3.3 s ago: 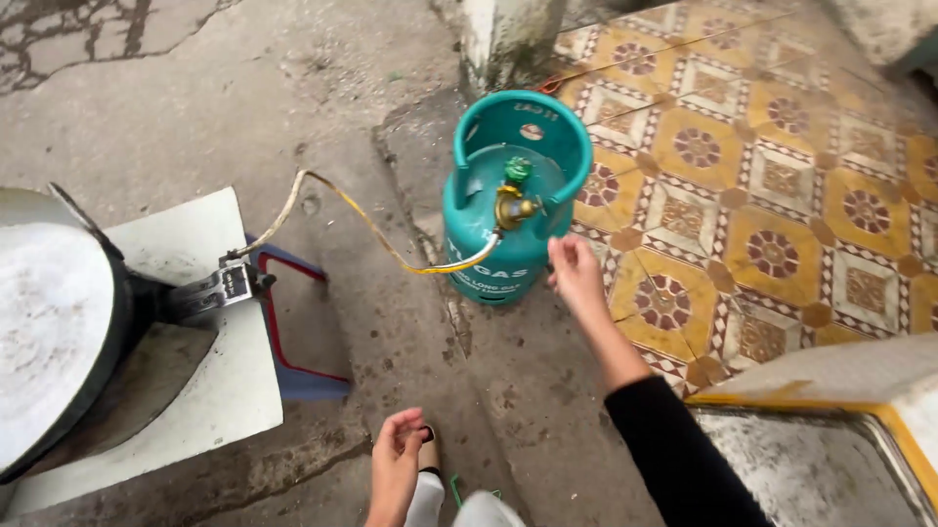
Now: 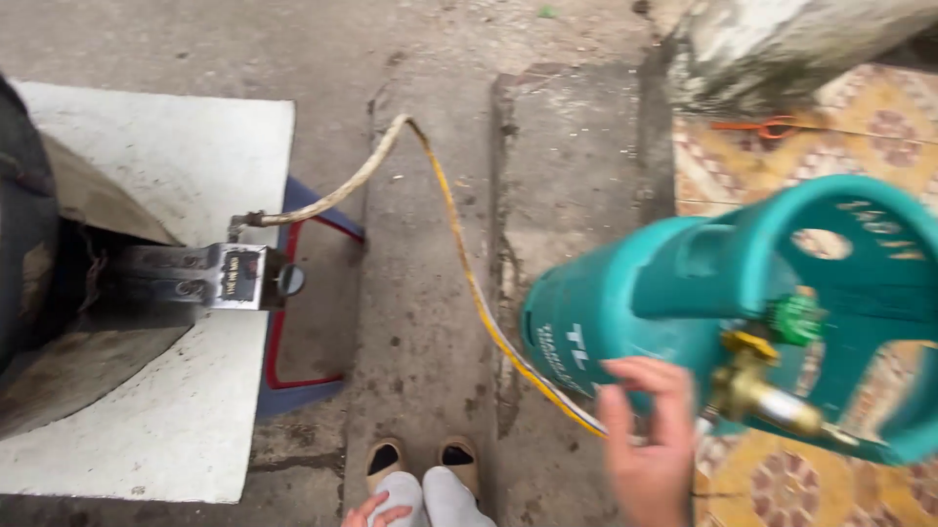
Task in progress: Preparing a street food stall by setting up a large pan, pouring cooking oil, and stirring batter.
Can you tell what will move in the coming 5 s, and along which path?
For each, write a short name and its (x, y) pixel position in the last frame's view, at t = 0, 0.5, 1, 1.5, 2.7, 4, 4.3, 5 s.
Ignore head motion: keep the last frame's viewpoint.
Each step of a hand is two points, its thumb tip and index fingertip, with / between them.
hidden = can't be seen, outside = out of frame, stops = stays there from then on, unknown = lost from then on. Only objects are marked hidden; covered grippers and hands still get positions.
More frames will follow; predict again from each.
green gas valve knob: (796, 318) (774, 312) (782, 310) (790, 300) stops
left hand: (351, 500)/(391, 481) (401, 522)/(430, 474) outside/(419, 484) outside outside outside outside unknown
right hand: (613, 389)/(611, 370) (754, 321)/(774, 275) (759, 321)/(809, 265) outside outside outside outside outside

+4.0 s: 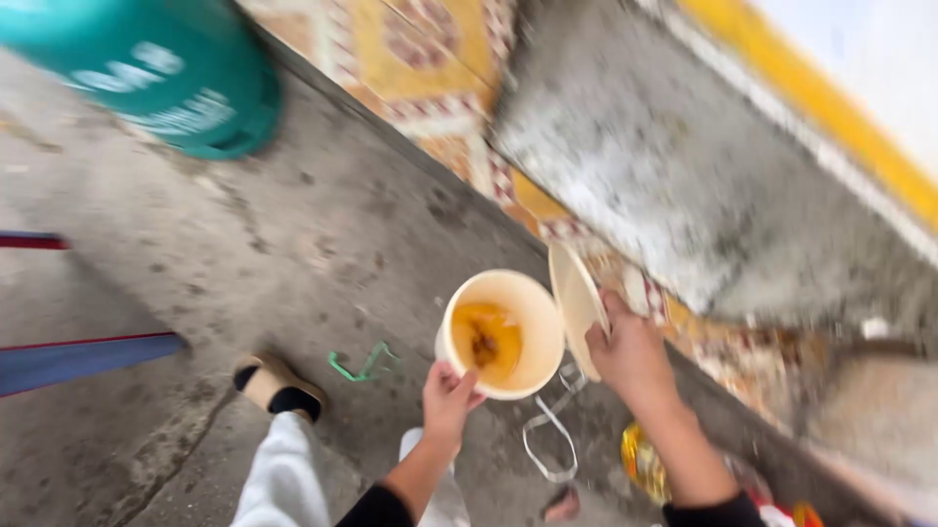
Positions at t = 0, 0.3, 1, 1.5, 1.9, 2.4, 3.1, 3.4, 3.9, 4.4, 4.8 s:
cream plastic tub: (498, 334) outside hidden hidden hidden hidden hidden hidden hidden hidden hidden
round cream tub lid: (577, 309) (176, 273) hidden hidden hidden hidden hidden hidden hidden hidden hidden
left hand: (473, 372)/(455, 380) (130, 421)/(112, 454) unknown
right hand: (599, 328)/(598, 295) (341, 252)/(347, 202) outside outside outside outside outside outside outside outside outside

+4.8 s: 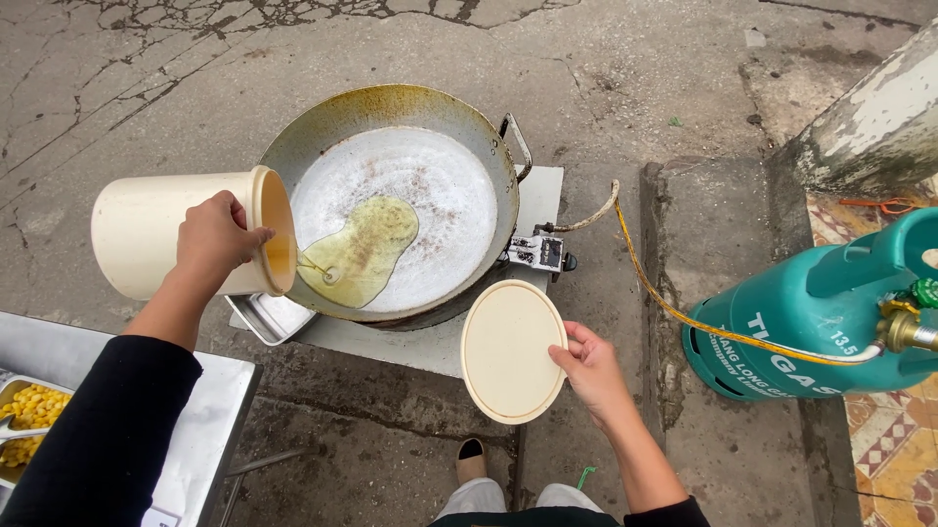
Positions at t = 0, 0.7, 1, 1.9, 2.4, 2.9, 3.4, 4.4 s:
cream plastic tub: (193, 234) (201, 211) (207, 199) (232, 211) (223, 216) (224, 211) (223, 202) (821, 500)
round cream tub lid: (513, 351) (508, 356) (505, 352) (434, 266) (417, 247) (421, 254) (417, 261) outside
left hand: (269, 234)/(238, 227) (279, 228)/(260, 220) (284, 219)/(268, 212) (317, 248)/(300, 238) (314, 257)/(298, 239) (314, 254)/(298, 237) (314, 245)/(293, 238) (805, 495)/(785, 478)
right hand: (550, 349)/(547, 329) (543, 354)/(542, 329) (544, 349)/(544, 327) (463, 268)/(470, 247) (443, 248)/(447, 223) (446, 253)/(449, 230) (444, 258)/(447, 236) outside

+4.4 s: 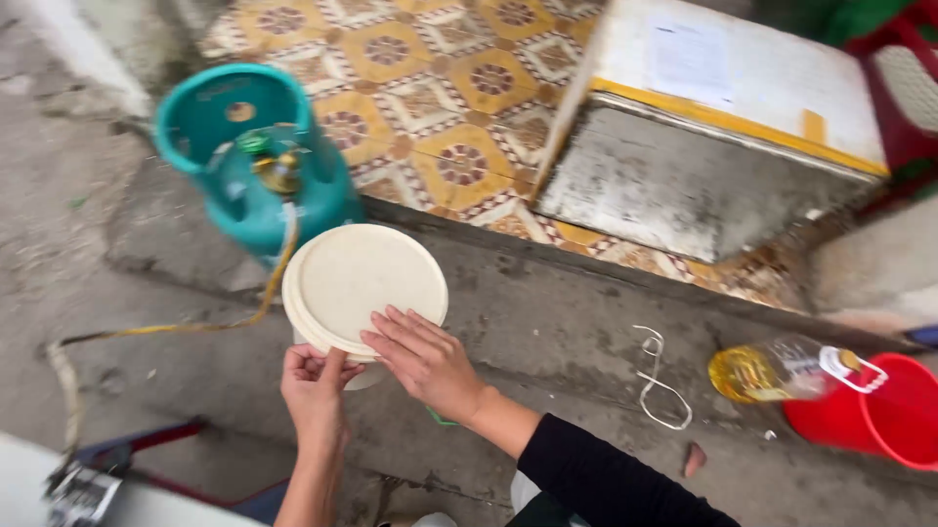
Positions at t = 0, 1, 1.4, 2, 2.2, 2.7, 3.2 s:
cream plastic tub: (356, 322) (628, 314) (626, 318) (626, 318) (626, 318) (626, 318) hidden
round cream tub lid: (368, 288) (632, 309) (629, 312) (628, 315) (628, 315) (628, 315) hidden
large clear cooking oil bottle: (784, 370) (784, 370) (784, 370) (784, 370) (784, 370) (771, 371) (509, 409)
gold bottle cap: (849, 360) (849, 360) (849, 360) (849, 360) (849, 360) (801, 358) (561, 417)
left hand: (339, 344)/(323, 356) (605, 323)/(584, 320) (631, 344)/(605, 298) (624, 347)/(599, 295) (665, 334)/(644, 295) (768, 385)/(749, 339) (556, 432)/(547, 408)
right hand: (380, 357)/(363, 335) (628, 340)/(627, 324) (634, 348)/(655, 308) (696, 340)/(733, 308) (812, 386)/(845, 378) (799, 372)/(826, 384) (558, 433)/(538, 388)

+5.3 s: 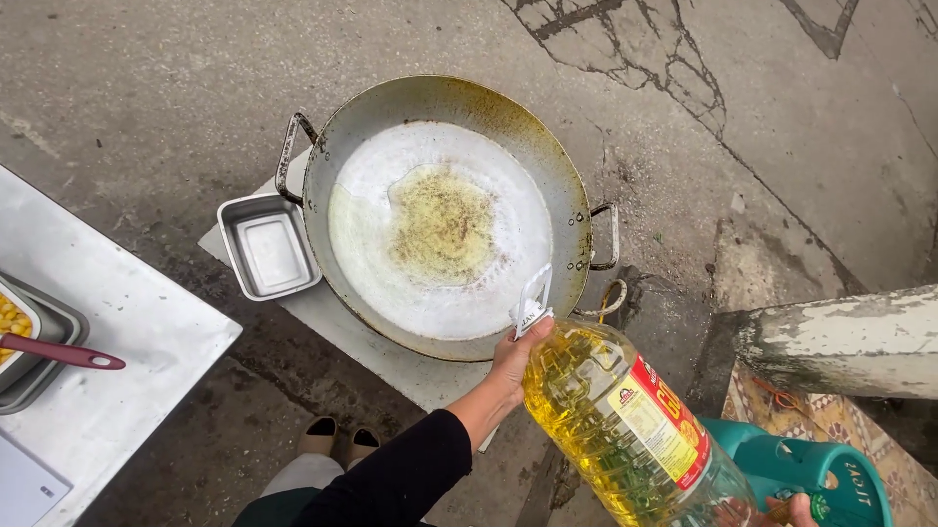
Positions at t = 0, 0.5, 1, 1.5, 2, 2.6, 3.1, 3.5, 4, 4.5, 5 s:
large clear cooking oil bottle: (638, 432) (647, 425) (663, 404) (605, 327) (550, 273) (623, 323) (672, 434) (651, 445) (708, 455) (639, 353) (615, 392)
gold bottle cap: hidden hidden hidden (748, 402) (687, 314) (761, 404) (860, 518) (812, 519) outside (774, 449) (767, 475)
left hand: (555, 325)/(540, 330) (562, 318)/(554, 330) (595, 274)/(589, 293) (533, 199)/(542, 213) (466, 157)/(482, 182) (575, 184)/(578, 205) (568, 295)/(579, 315) (547, 327)/(547, 338) (619, 303)/(627, 326) (589, 210)/(591, 230) (540, 256)/(551, 278)

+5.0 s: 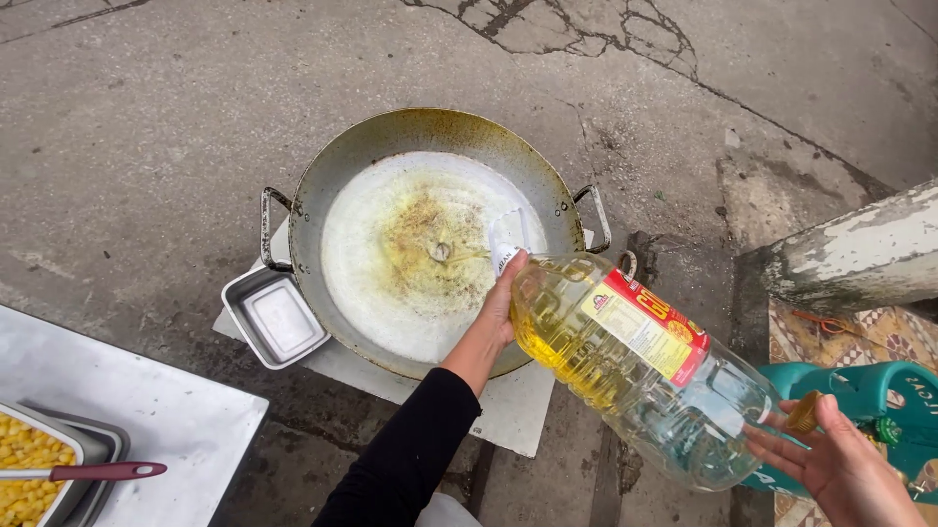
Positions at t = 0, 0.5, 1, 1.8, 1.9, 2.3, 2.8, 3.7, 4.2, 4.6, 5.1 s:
large clear cooking oil bottle: (638, 363) (655, 413) (625, 399) (686, 453) (706, 469) outside outside outside outside hidden hidden
gold bottle cap: (805, 411) (803, 473) (739, 476) (901, 441) (930, 417) outside outside outside hidden hidden hidden
left hand: (526, 252)/(546, 270) (574, 294)/(541, 299) (607, 285)/(587, 267) (681, 347)/(653, 303) (736, 409)/(709, 344) outside outside outside outside outside outside
right hand: (818, 386)/(786, 400) (821, 446)/(786, 469) (756, 456)/(714, 471) (869, 461)/(894, 411) (881, 462)/(923, 386) outside outside outside outside outside outside

